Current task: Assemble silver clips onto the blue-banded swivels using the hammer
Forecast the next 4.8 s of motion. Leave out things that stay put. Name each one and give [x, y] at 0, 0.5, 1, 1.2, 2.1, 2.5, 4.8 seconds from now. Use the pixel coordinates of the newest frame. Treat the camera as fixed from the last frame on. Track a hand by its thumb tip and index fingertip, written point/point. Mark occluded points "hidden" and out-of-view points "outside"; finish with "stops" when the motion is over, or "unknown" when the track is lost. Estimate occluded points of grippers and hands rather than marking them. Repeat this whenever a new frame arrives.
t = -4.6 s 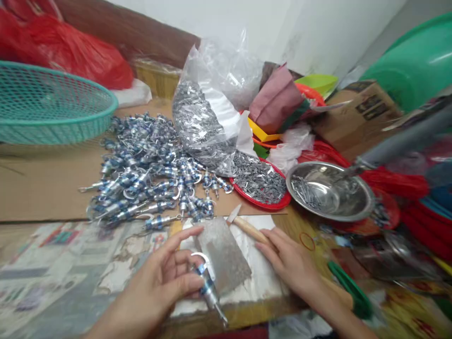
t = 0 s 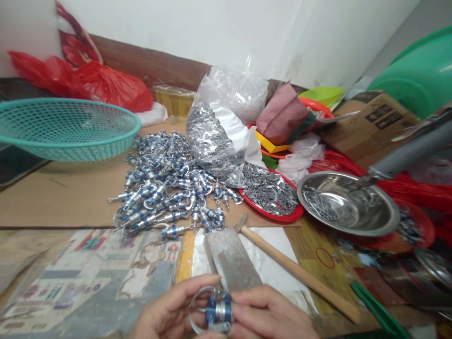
blue-banded swivel: hidden [216, 288] [219, 284] [218, 289] [219, 292] [219, 290] outside

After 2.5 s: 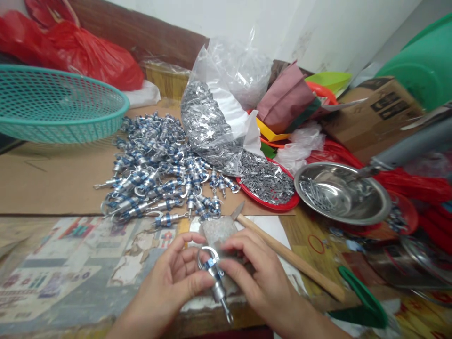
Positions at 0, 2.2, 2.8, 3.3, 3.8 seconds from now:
blue-banded swivel: [215, 276] outside stops
blue-banded swivel: hidden [118, 186] [216, 256] [193, 236] [209, 266]
small silver clip: hidden hidden [255, 221] [223, 252] [241, 240]
left hand: [217, 271]/[205, 244] [107, 197]/[101, 189] [262, 300]/[263, 280] [180, 256]/[170, 237] [193, 268]/[205, 257]
right hand: [223, 261]/[217, 260] [267, 191]/[265, 190] [260, 215]/[251, 213] [232, 254]/[221, 253] [246, 247]/[238, 246]

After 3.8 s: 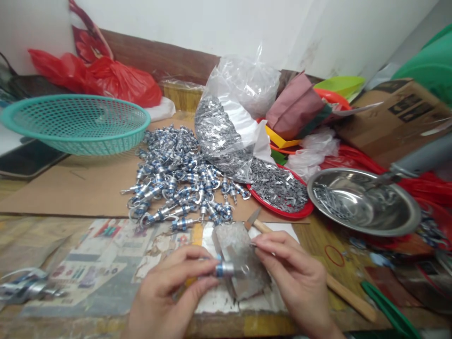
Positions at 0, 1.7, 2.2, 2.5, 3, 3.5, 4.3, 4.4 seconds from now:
blue-banded swivel: [222, 269] [237, 288] [233, 285] [231, 284] [228, 282] stops
right hand: [258, 252]/[250, 251] [246, 303]/[242, 291] [385, 207]/[388, 189] [287, 200]/[282, 196] [272, 213]/[263, 213] [238, 278]/[224, 273] [225, 267]/[218, 270] [224, 264]/[212, 261]

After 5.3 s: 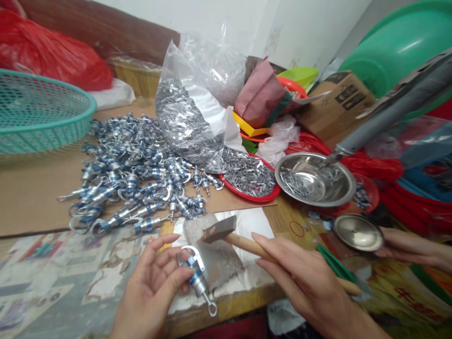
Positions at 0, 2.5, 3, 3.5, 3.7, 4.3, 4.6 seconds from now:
wooden-handled hammer: [265, 251] [269, 236] stops
blue-banded swivel: [197, 278] [210, 276] [202, 274] [198, 273] stops
left hand: [193, 260]/[176, 237] [198, 266]/[203, 267] unknown
right hand: [269, 260]/[252, 239] [228, 301]/[211, 293] [209, 301]/[201, 286] [244, 180]/[244, 175] [250, 179]/[249, 175] [207, 244]/[200, 247] [210, 288]/[199, 292]

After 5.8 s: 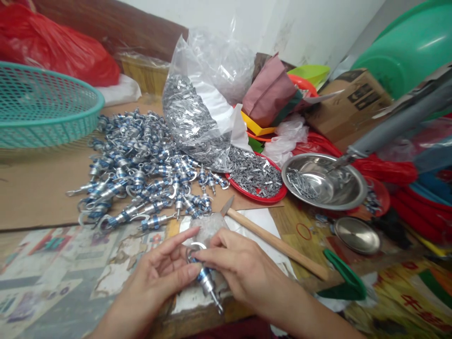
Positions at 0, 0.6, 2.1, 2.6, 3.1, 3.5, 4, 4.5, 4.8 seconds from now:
wooden-handled hammer: [274, 241] [274, 241] [263, 237] [268, 241] stops
blue-banded swivel: [204, 276] [202, 276] [206, 278] [213, 276] [220, 273] [209, 279] [213, 282] [209, 285] [208, 283]
small silver clip: hidden hidden hidden [252, 181] [242, 208] [211, 271] [209, 270] hidden hidden
left hand: [205, 260]/[200, 230] [202, 260]/[200, 230] [204, 263]/[203, 245] unknown
right hand: [211, 263]/[192, 265] [209, 258]/[197, 268] [262, 249]/[252, 226] [248, 182]/[248, 176] [247, 205]/[243, 203] [229, 278]/[210, 301] [235, 299]/[216, 302] [244, 204]/[237, 206] [249, 184]/[249, 179]

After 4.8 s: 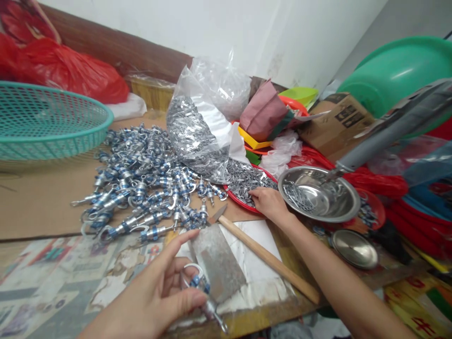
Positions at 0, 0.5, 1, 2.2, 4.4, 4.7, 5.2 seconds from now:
wooden-handled hammer: [267, 257] [267, 257] [267, 257] [254, 245] [273, 268] stops
blue-banded swivel: [203, 296] [202, 291] [202, 290] [203, 291] outside outside hidden
blue-banded swivel: hidden [121, 229] [121, 229] [121, 229] [121, 229] [112, 236] [207, 262]
left hand: [203, 292]/[198, 237] [200, 281]/[189, 231] [199, 279]/[194, 235] [201, 279]/[198, 242] unknown
right hand: [246, 195]/[246, 190] [238, 212]/[235, 214] [218, 290]/[204, 291] [241, 245]/[234, 237] [249, 195]/[249, 192] [251, 190]/[251, 189] [220, 239]/[209, 241]

